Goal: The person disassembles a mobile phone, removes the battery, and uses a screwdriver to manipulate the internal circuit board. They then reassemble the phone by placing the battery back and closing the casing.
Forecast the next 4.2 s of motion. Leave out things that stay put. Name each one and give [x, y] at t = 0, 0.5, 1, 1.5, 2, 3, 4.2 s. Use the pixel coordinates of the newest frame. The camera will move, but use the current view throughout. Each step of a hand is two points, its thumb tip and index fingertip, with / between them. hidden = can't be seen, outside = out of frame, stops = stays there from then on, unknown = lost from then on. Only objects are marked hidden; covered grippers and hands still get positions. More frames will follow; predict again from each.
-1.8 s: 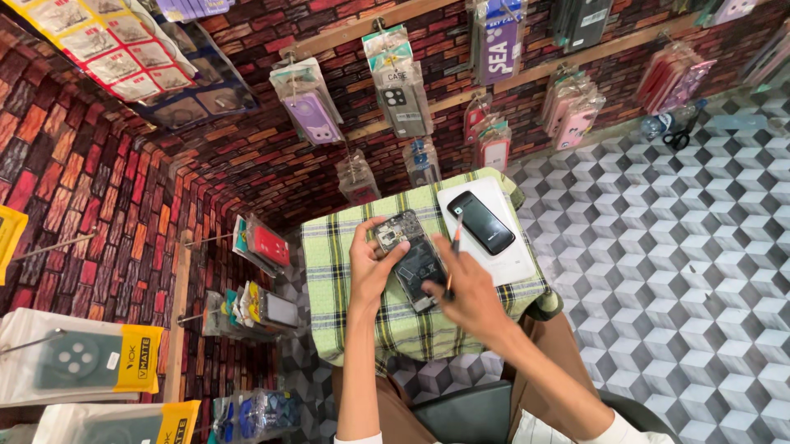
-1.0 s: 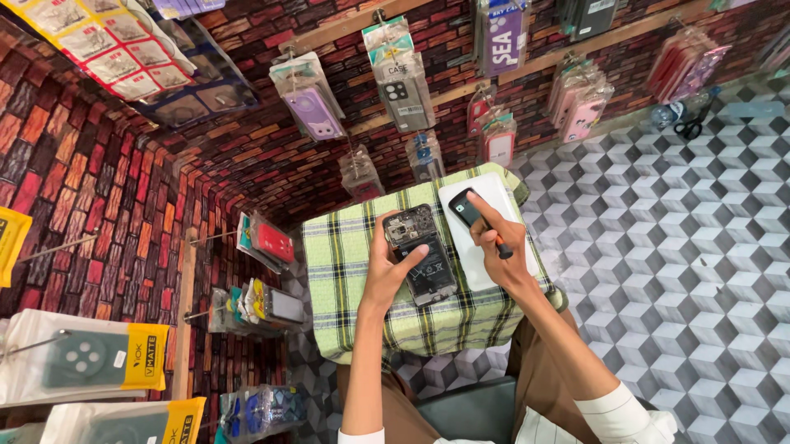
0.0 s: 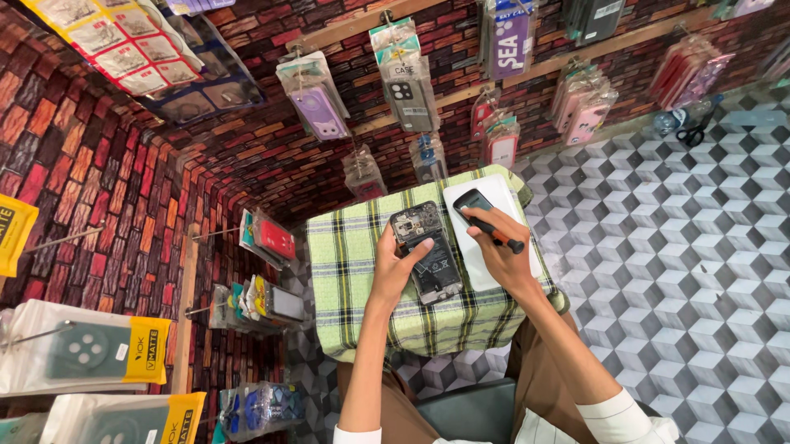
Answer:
black and orange screwdriver: [491, 231] [494, 232] [497, 233] [491, 241] [489, 241] [487, 240] [464, 256]
right hand: [464, 229]/[467, 210] [466, 227]/[466, 213] [466, 227]/[467, 215] [461, 235]/[462, 229] [460, 237]/[460, 230] [460, 236]/[461, 221] [446, 261]/[438, 239]

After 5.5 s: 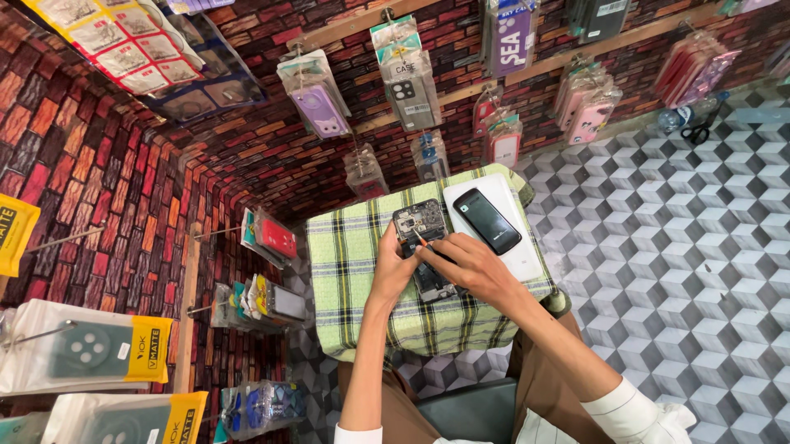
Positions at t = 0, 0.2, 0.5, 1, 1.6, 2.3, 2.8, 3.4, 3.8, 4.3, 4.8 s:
black and orange screwdriver: [436, 252] [458, 259] [470, 250] [470, 239] [459, 264] [486, 243] [459, 265] [481, 245] [480, 241] [478, 244] [458, 270]
right hand: [439, 267]/[421, 247] [439, 254]/[432, 244] [451, 243]/[446, 235] [447, 232]/[449, 232] [439, 258]/[434, 242] [468, 235]/[458, 225] [447, 252]/[445, 236] [464, 233]/[453, 232] [465, 232]/[456, 232] [461, 231]/[455, 231] [450, 262]/[444, 239]

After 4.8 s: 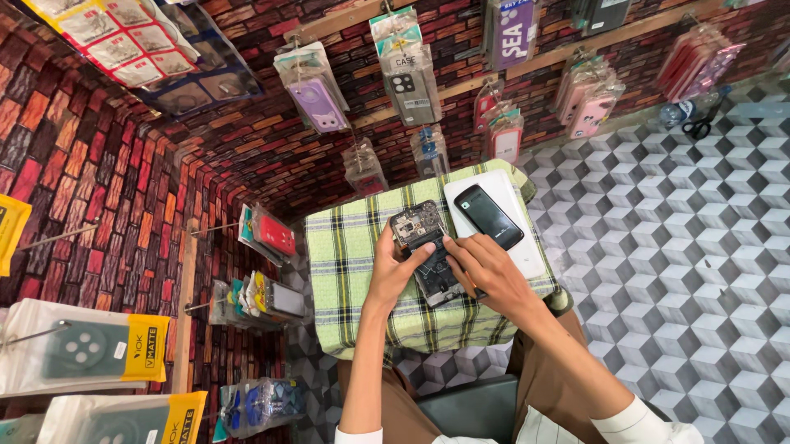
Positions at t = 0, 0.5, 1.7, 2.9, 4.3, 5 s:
black and orange screwdriver: [460, 269] [470, 242] [464, 207] [478, 197] [430, 278] [482, 254]
left hand: [432, 245]/[420, 218] [433, 246]/[422, 220] [436, 248]/[423, 220] [435, 248]/[423, 220] [396, 223]/[414, 199] [420, 207]/[426, 187]
right hand: [452, 261]/[446, 238] [453, 244]/[451, 229] [444, 210]/[443, 216] [465, 192]/[462, 208] [437, 258]/[431, 246] [452, 228]/[456, 235]

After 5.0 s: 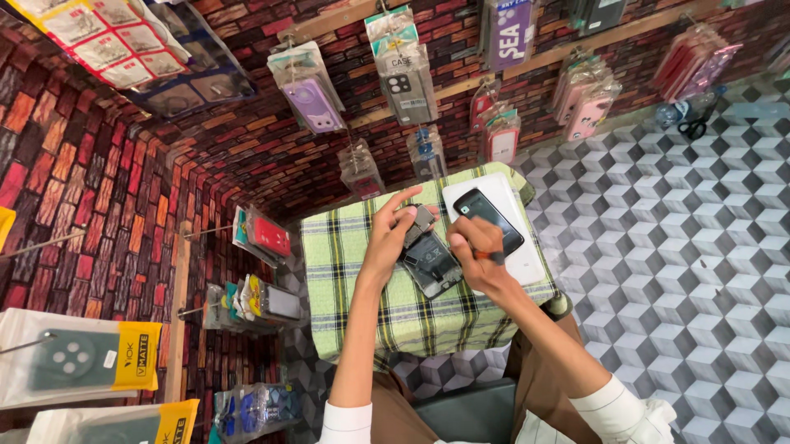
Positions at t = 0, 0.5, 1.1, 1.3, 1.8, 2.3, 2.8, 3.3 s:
black and orange screwdriver: [476, 254] [458, 244] [455, 255] [441, 258] [459, 258] [449, 262] stops
phone circuit board: [417, 226] [408, 225] [397, 232] [397, 235] [396, 236] [403, 238] [411, 241] [410, 240]
left hand: [415, 209]/[421, 189] [405, 210]/[410, 197] [375, 200]/[401, 213] [381, 202]/[405, 216] [372, 204]/[412, 213] [376, 203]/[418, 220] [363, 202]/[434, 208] [358, 202]/[436, 209]
right hand: [446, 229]/[451, 235] [446, 234]/[439, 225] [436, 247]/[429, 241] [424, 256]/[420, 243] [438, 245]/[433, 242] [428, 258]/[425, 245] [424, 263]/[427, 254] [423, 263]/[426, 254]

